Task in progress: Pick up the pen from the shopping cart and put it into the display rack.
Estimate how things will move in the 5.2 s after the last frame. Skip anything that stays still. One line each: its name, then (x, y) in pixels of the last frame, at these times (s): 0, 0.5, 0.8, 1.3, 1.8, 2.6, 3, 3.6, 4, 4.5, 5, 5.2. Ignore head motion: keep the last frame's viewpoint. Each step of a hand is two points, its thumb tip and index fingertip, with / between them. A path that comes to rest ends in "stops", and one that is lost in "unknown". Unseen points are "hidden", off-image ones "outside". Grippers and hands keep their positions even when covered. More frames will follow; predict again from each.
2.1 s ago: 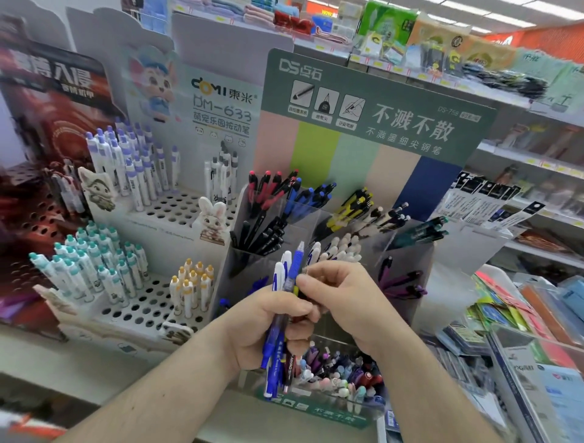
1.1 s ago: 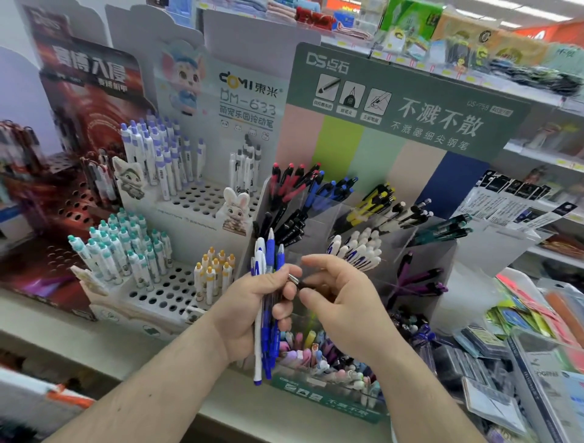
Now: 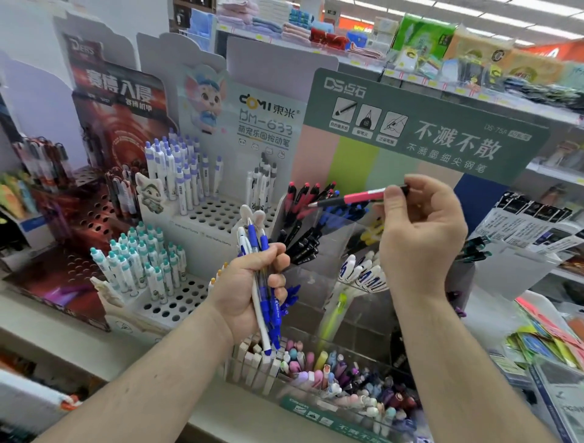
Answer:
bunch of blue and white pens: (260, 285) (250, 279) (249, 282) (257, 300) (261, 324) (254, 328) (244, 322) (216, 325) (224, 340) (244, 359) (257, 355) (245, 345)
red and black pen: (358, 197) (319, 190) (304, 204) hidden hidden hidden hidden hidden hidden hidden hidden hidden
blue click pen: hidden hidden hidden (259, 290) (288, 305) (306, 313) (307, 288) (278, 302) (267, 309) hidden hidden hidden
yellow and black pen: hidden hidden hidden hidden hidden hidden hidden hidden hidden (261, 290) (289, 321) (317, 313)
left hand: (280, 251)/(285, 250) (269, 245)/(275, 243) (267, 248)/(273, 246) (282, 269)/(290, 266) (287, 286)/(303, 293) (284, 293)/(287, 295) (260, 285)/(264, 276) (235, 286)/(238, 284) (249, 305)/(253, 301) (278, 334)/(279, 337) (282, 311)/(297, 313) (261, 306)/(273, 307)
right hand: (393, 186)/(401, 180) (338, 165)/(341, 154) (317, 190)/(314, 184) (291, 219)/(287, 224) (305, 260)/(293, 269) (293, 318)/(286, 313) (345, 288)/(346, 284) (291, 278)/(286, 276) (278, 286)/(277, 289) (257, 295)/(248, 314) (296, 288)/(282, 304) (321, 279)/(309, 295)

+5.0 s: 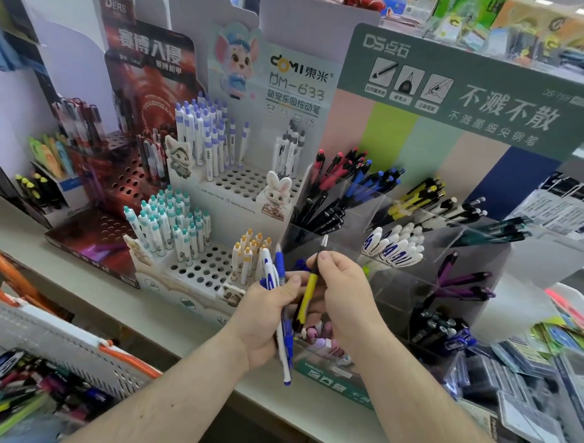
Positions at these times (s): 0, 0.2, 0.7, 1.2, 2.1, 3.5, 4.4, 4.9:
bunch of blue and white pens: (278, 315) (266, 306) (295, 298) (350, 266) (333, 253) (307, 281) (259, 288) (245, 275)
yellow and black pen: (310, 286) (339, 280) (354, 298) (417, 245) (402, 197) hidden hidden hidden
blue click pen: hidden hidden hidden hidden (336, 244) (355, 254) (326, 256) (308, 262)
left hand: (304, 275)/(319, 279) (283, 271)/(295, 272) (320, 266)/(329, 264) (372, 238)/(391, 232) (356, 217)/(369, 218) (334, 243)/(353, 252) (287, 254)/(294, 250) (273, 257)/(277, 254)
right hand: (319, 255)/(304, 270) (345, 247)/(332, 262) (341, 297)/(337, 287) (453, 241)/(452, 242) (426, 170)/(421, 173) (355, 254)/(339, 265) (356, 242)/(357, 249) (333, 255)/(327, 261)

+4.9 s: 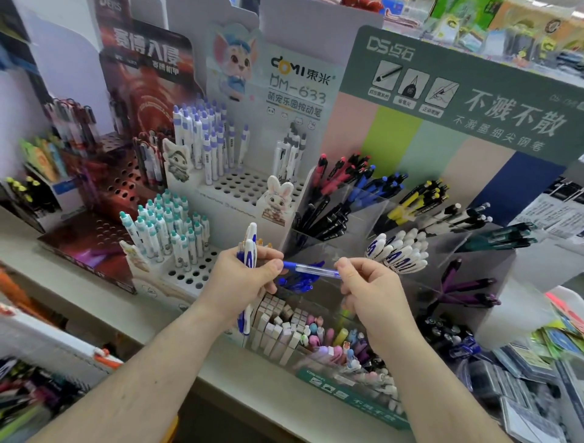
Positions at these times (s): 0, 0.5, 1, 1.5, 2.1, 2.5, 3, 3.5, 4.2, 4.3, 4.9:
bunch of blue and white pens: (247, 283) (245, 275) (248, 270) (228, 289) (231, 304) (248, 317) (256, 304) (299, 295) (301, 296) (301, 299) (306, 322)
blue click pen: (312, 269) (316, 271) (314, 270) (309, 263) (288, 278) hidden hidden hidden hidden hidden hidden
white pen with blue markings: hidden hidden hidden hidden hidden (269, 278) (339, 278) (402, 267) (401, 242) (390, 250) hidden
white pen with blue markings: hidden hidden hidden hidden hidden hidden (260, 292) (300, 285) (303, 285) (303, 287) (333, 296)
blue click pen: hidden hidden hidden hidden hidden hidden (251, 320) (299, 311) (299, 310) (297, 314) (287, 353)
left hand: (276, 264)/(280, 261) (275, 261)/(281, 259) (275, 257)/(280, 256) (253, 252)/(252, 263) (258, 270)/(249, 278) (286, 304)/(293, 287) (293, 274)/(296, 286) (324, 261)/(332, 266) (325, 261)/(333, 265) (324, 264)/(332, 264) (353, 311)/(366, 285)
right hand: (337, 262)/(331, 268) (331, 279)/(330, 275) (331, 266)/(330, 282) (322, 254)/(322, 243) (295, 267)/(293, 264) (255, 277)/(262, 286) (374, 258)/(370, 269) (470, 271)/(468, 259) (418, 224)/(423, 219) (404, 230)/(400, 229) (326, 274)/(335, 286)

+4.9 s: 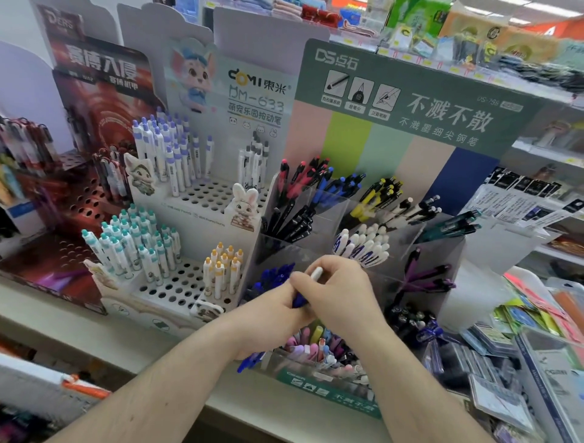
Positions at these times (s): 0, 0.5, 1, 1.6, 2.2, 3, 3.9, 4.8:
white pen with blue markings: (301, 294) (330, 274) (414, 222) (351, 247) hidden hidden hidden hidden
blue click pen: (260, 354) (262, 321) (270, 312) (264, 310) (259, 299) (282, 273) (257, 281) hidden
left hand: (321, 306)/(332, 280) (302, 277)/(320, 273) (289, 261)/(314, 254) (284, 261)/(305, 254) (263, 245)/(280, 239) (233, 262)/(242, 260) (204, 273)/(212, 265) (130, 361)/(146, 346)
right hand: (292, 273)/(301, 284) (367, 258)/(369, 259) (468, 217)/(475, 211) (358, 225)/(355, 228) (285, 299)/(273, 333) (313, 275)/(318, 266) (262, 265)/(257, 263) (142, 340)/(138, 338)

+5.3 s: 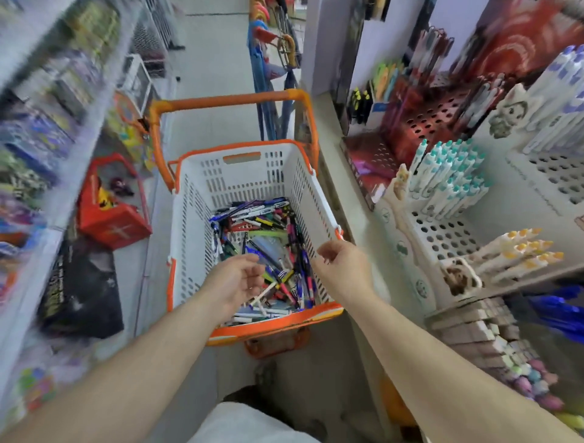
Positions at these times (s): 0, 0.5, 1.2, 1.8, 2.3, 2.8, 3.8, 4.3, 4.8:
bunch of assorted pens: hidden (290, 258) (290, 258) (290, 258) (290, 258) (297, 262) (274, 247) (238, 201) (213, 171)
blue click pen: hidden hidden hidden hidden hidden hidden (282, 316) (254, 270) (280, 253)
pink and black pen: hidden hidden hidden hidden hidden hidden (273, 238) (233, 183) (201, 152)
left hand: (252, 266)/(261, 260) (270, 269)/(266, 269) (260, 326)/(270, 306) (260, 325)/(260, 325) (309, 279)/(285, 278) (316, 269)/(314, 277) (296, 266)/(292, 268) (269, 212)/(263, 221) (248, 184)/(245, 182)
right hand: (316, 257)/(317, 251) (314, 249)/(330, 217) (316, 247)/(335, 219) (317, 247)/(336, 219) (311, 235)/(334, 217) (316, 230)/(336, 220) (307, 236)/(329, 222) (282, 241)/(297, 223) (273, 261)/(268, 262)

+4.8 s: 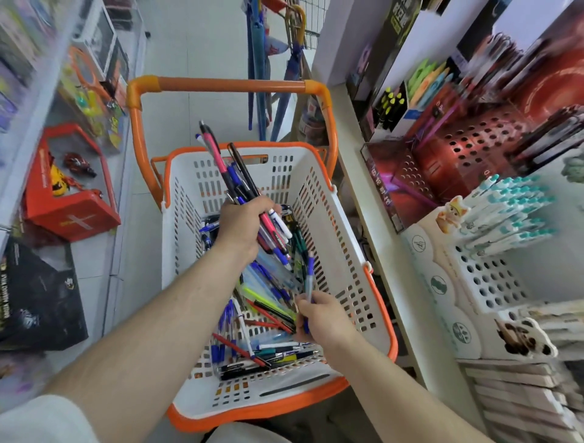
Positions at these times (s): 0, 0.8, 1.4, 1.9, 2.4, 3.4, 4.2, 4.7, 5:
bunch of assorted pens: (251, 203) (303, 265) (278, 282) (300, 266) (323, 257) (342, 289) (396, 262) (572, 304) outside
pink and black pen: (219, 163) (303, 207) (373, 199) (310, 250) (332, 246) hidden (374, 239) (518, 266) outside
white pen with blue tip: hidden hidden (286, 209) (297, 193) (294, 187) (350, 193) (442, 240) (575, 319) outside
left hand: (274, 206)/(274, 206) (317, 274)/(312, 256) (292, 280)/(286, 272) (317, 264)/(312, 245) (334, 252)/(327, 231) (343, 287)/(348, 263) (382, 252)/(393, 228) (526, 278)/(540, 271) outside
right hand: (301, 300)/(293, 300) (318, 228)/(328, 216) (366, 184)/(354, 186) (328, 206)/(285, 217) (324, 245)/(293, 251) (349, 198)/(341, 198) (433, 250)/(417, 237) (564, 349)/(571, 332) outside

